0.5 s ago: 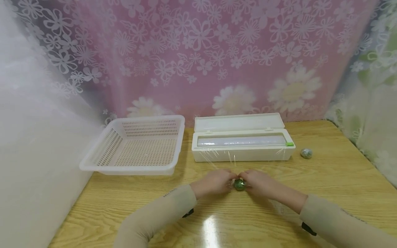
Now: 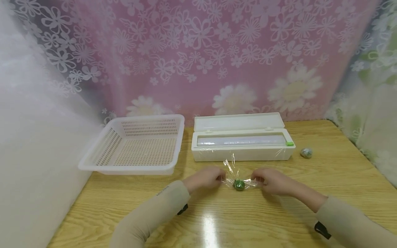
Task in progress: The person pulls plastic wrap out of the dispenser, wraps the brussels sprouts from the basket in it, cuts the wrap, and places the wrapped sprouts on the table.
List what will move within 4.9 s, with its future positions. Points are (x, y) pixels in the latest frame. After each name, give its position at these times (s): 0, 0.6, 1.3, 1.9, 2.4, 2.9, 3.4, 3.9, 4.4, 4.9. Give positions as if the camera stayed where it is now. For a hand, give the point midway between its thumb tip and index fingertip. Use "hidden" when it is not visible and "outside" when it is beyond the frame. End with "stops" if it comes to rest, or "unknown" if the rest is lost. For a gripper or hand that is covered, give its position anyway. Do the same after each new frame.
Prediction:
green slide cutter tab: (290, 143) (290, 143) (290, 143) (290, 143) (290, 144) (288, 143) (288, 144) (285, 145) (268, 145) (254, 145)
left hand: (227, 181) (220, 182) (237, 168) (274, 141) (295, 145) (287, 147) (286, 147) (283, 147) (270, 147) (255, 145)
right hand: (260, 182) (273, 182) (288, 142) stops

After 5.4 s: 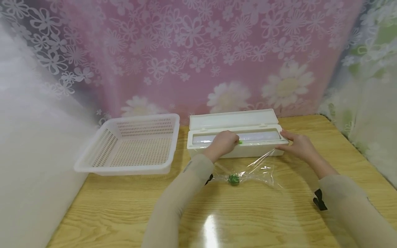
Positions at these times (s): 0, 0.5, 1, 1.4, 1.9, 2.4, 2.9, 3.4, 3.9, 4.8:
green slide cutter tab: (239, 143) (231, 143) (215, 144) (202, 144) (199, 143) (197, 143) (191, 144) stops
left hand: (241, 144) (233, 144) (217, 145) (205, 145) (201, 137) (201, 139) (198, 140) (203, 136) (237, 172) (237, 179)
right hand: (281, 139) (282, 139) (281, 139) (281, 139) (281, 139) (281, 139) (281, 139) (282, 139) (249, 169) (240, 179)

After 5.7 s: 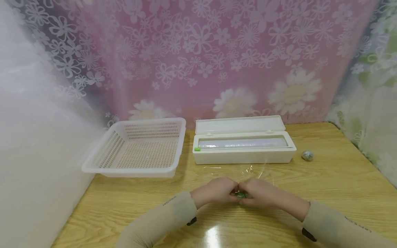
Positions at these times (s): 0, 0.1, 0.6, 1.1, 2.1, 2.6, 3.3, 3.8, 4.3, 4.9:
green brussels sprout: (240, 194) (239, 193) (239, 191) (237, 189) (239, 182) (237, 178) (237, 172) (238, 163) (240, 137) (230, 144)
sheet of clear plastic wrap: (242, 180) (241, 181) (240, 180) (239, 179) (239, 175) (238, 174) (237, 171) (237, 162) (238, 138) (222, 140)
left hand: (242, 198) (242, 198) (242, 192) (240, 184) (242, 182) (239, 175) (237, 176) (240, 168) (237, 143) (237, 144)
right hand: (243, 198) (242, 196) (245, 189) (243, 189) (247, 180) (246, 180) (245, 174) (242, 167) (242, 140) (235, 146)

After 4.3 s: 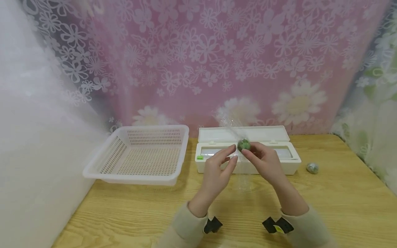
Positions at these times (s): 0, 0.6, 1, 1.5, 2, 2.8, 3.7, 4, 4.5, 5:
green brussels sprout: (244, 145) (234, 153) (230, 153) (240, 162) (237, 155) (238, 158) (233, 155) stops
sheet of clear plastic wrap: (242, 147) (225, 148) (227, 148) (245, 153) (249, 167) (238, 151) (229, 147) (230, 148) (233, 148) (234, 148)
right hand: (245, 149) (239, 154) (240, 153) (243, 157) (243, 160) (250, 161) (245, 157) (242, 156) (246, 156) (241, 155)

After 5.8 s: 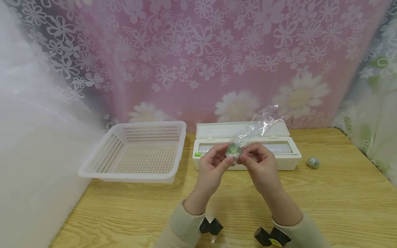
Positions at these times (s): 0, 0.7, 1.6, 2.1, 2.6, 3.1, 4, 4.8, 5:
sheet of clear plastic wrap: (247, 136) (259, 154) (251, 149) (254, 153) (244, 140) (257, 156) (243, 175) (247, 164) (239, 163)
left hand: (235, 151) (229, 149) (231, 147) (238, 152) (238, 154) (239, 154) (237, 152) (240, 160) (238, 158)
right hand: (245, 154) (239, 154) (244, 159) (240, 159) (242, 164) (241, 161) (242, 162) (246, 164) (244, 161)

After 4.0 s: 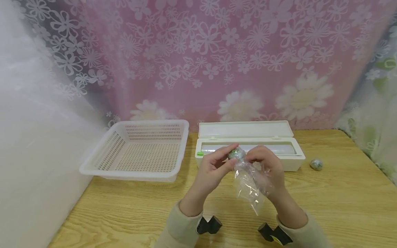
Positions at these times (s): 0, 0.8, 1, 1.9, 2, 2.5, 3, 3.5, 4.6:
sheet of clear plastic wrap: (247, 176) (252, 164) (244, 163) (237, 162) (238, 162) (244, 161) (246, 162) (243, 156) (241, 162)
left hand: (241, 152) (245, 160) (243, 158) (239, 153) (240, 154) (244, 160) (245, 162) (246, 160) (240, 153)

